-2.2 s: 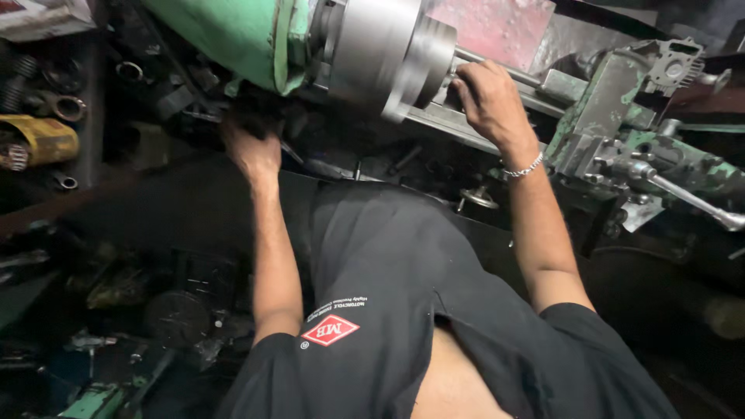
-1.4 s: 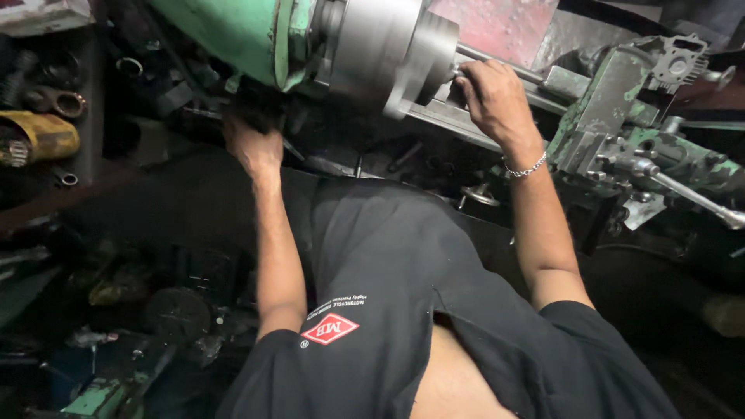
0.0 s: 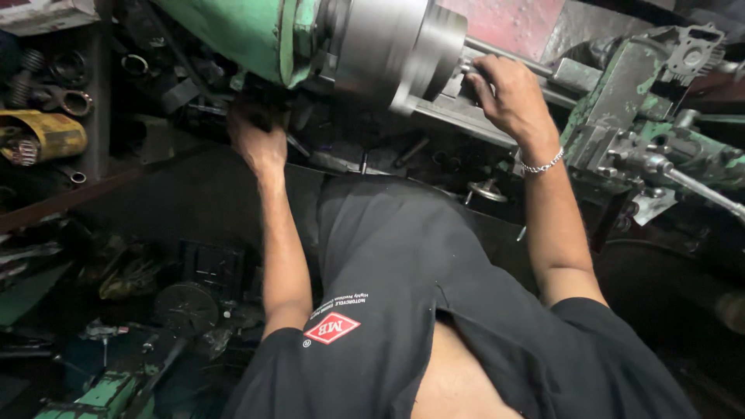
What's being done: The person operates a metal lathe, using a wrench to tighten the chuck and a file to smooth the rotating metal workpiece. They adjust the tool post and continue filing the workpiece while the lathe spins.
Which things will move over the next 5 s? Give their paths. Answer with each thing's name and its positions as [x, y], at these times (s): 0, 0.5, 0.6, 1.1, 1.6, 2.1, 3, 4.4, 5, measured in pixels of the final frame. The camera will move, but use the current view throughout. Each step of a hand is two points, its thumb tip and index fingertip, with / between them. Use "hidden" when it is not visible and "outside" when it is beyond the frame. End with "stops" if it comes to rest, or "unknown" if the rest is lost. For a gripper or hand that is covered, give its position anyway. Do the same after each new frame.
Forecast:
small piece of dark abrasive paper: [470, 84] [468, 81] [466, 82] [480, 86] [470, 81] [462, 83] [474, 83] [468, 82] [486, 80]
left hand: [277, 106]/[257, 104] [274, 114]/[244, 95] [276, 112]/[239, 95] [266, 109]/[216, 101] [271, 111]/[227, 95] [274, 114]/[230, 98] stops
right hand: [469, 77]/[475, 64] [466, 77]/[472, 65] [463, 77]/[472, 65] [485, 92]/[491, 84] [471, 72]/[475, 62] [467, 70]/[470, 61] [477, 75]/[479, 70] [469, 73]/[472, 62] [480, 80]/[486, 70]

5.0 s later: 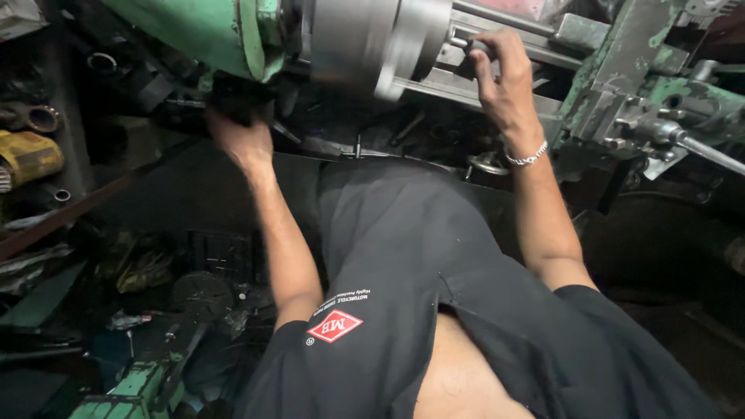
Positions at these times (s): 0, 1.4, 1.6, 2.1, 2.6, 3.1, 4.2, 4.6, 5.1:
small piece of dark abrasive paper: [477, 54] [477, 60] [464, 56] [452, 55] [464, 58] [474, 56] [454, 57] [468, 64] [462, 57]
right hand: [471, 54]/[477, 42] [476, 57]/[481, 50] [465, 50]/[469, 38] [451, 47]/[455, 33] [464, 49]/[467, 40] [472, 53]/[475, 43] [454, 48]/[460, 34] [468, 55]/[471, 46] [462, 48]/[467, 39]

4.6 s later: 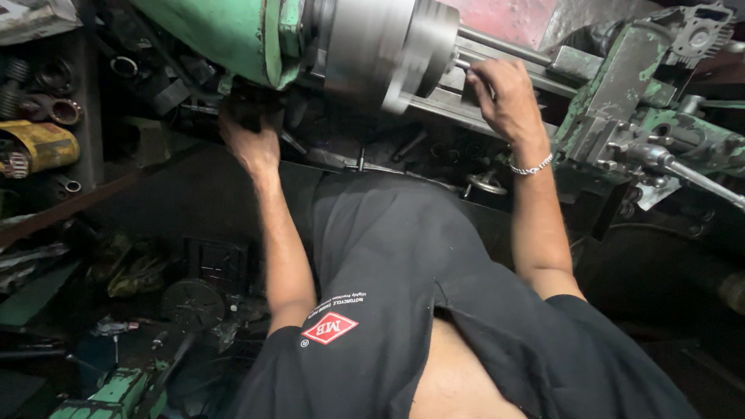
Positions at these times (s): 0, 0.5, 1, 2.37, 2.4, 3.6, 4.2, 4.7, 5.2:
small piece of dark abrasive paper: [471, 84] [466, 77] [456, 79] [487, 87] [488, 87] [468, 75] [475, 75] [462, 74] [469, 84]
right hand: [471, 76]/[475, 68] [466, 69]/[472, 61] [456, 69]/[461, 55] [487, 78]/[493, 66] [487, 78]/[493, 66] [461, 67]/[468, 55] [477, 68]/[477, 57] [460, 66]/[464, 57] [468, 73]/[470, 68]

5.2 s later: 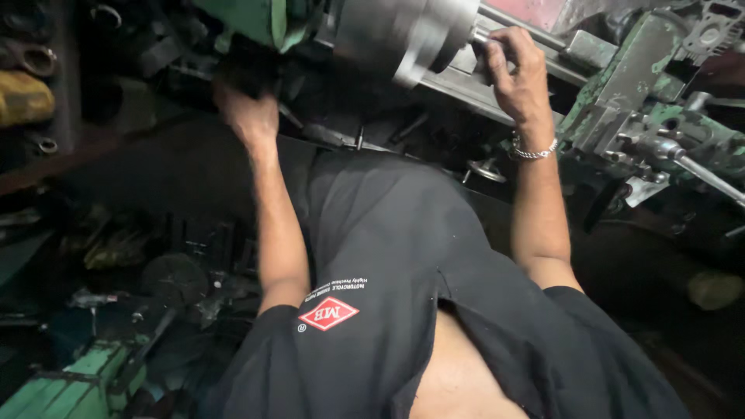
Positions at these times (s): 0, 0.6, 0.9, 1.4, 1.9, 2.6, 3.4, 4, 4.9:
small piece of dark abrasive paper: [485, 61] hidden hidden hidden hidden [428, 134] [485, 54] [476, 57] [500, 57]
left hand: [262, 74]/[228, 55] [274, 105]/[236, 86] [268, 105]/[234, 85] [267, 101]/[233, 80] [270, 97]/[227, 73] [280, 84]/[230, 62] [279, 78]/[224, 63] stops
right hand: [485, 49]/[488, 43] [363, 129]/[377, 124] [343, 139]/[350, 130] [331, 105]/[330, 81] [347, 110]/[350, 106] [433, 122]/[433, 110] [485, 43]/[490, 31] [479, 45]/[484, 25] [500, 50]/[503, 39]

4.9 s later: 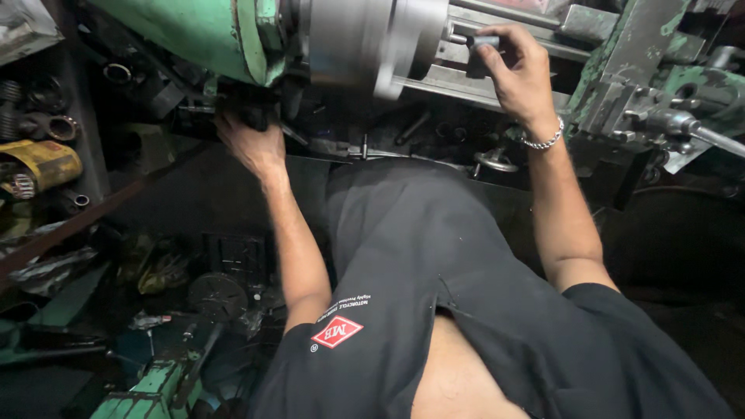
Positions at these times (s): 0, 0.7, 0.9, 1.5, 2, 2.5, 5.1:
small piece of dark abrasive paper: [481, 55] [456, 54] [455, 56] [464, 56] [456, 53] [460, 58] hidden
T-handle chuck key: [364, 149] [364, 149] [364, 149] [364, 149] [364, 149] [364, 149] [468, 62]
round steel lathe chuck: [377, 42] [377, 42] [377, 42] [377, 42] [377, 42] [377, 42] [393, 35]
left hand: [274, 105]/[224, 98] [272, 105]/[224, 95] [273, 104]/[223, 96] [273, 107]/[222, 103] [270, 107]/[225, 99] [291, 110]/[216, 115] outside
right hand: [479, 48]/[481, 35] [454, 44]/[457, 31] [455, 45]/[457, 35] [462, 45]/[464, 34] [453, 46]/[455, 31] [458, 49]/[460, 36] [466, 92]/[481, 80]

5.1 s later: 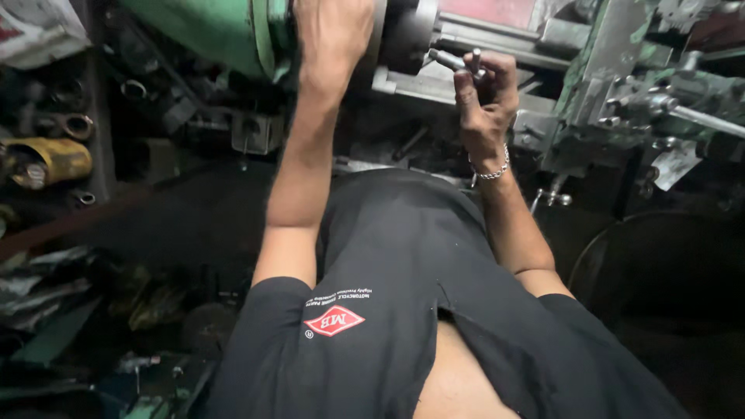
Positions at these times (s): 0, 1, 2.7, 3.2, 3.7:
T-handle chuck key: [459, 63] hidden hidden [377, 167] hidden
small metal pin workpiece: hidden hidden hidden [460, 176] [420, 225]
round steel lathe chuck: [390, 35] outside hidden hidden hidden
left hand: outside/[352, 0] [411, 45]/[433, 9] unknown
right hand: [458, 76]/[471, 65] [413, 79]/outside unknown

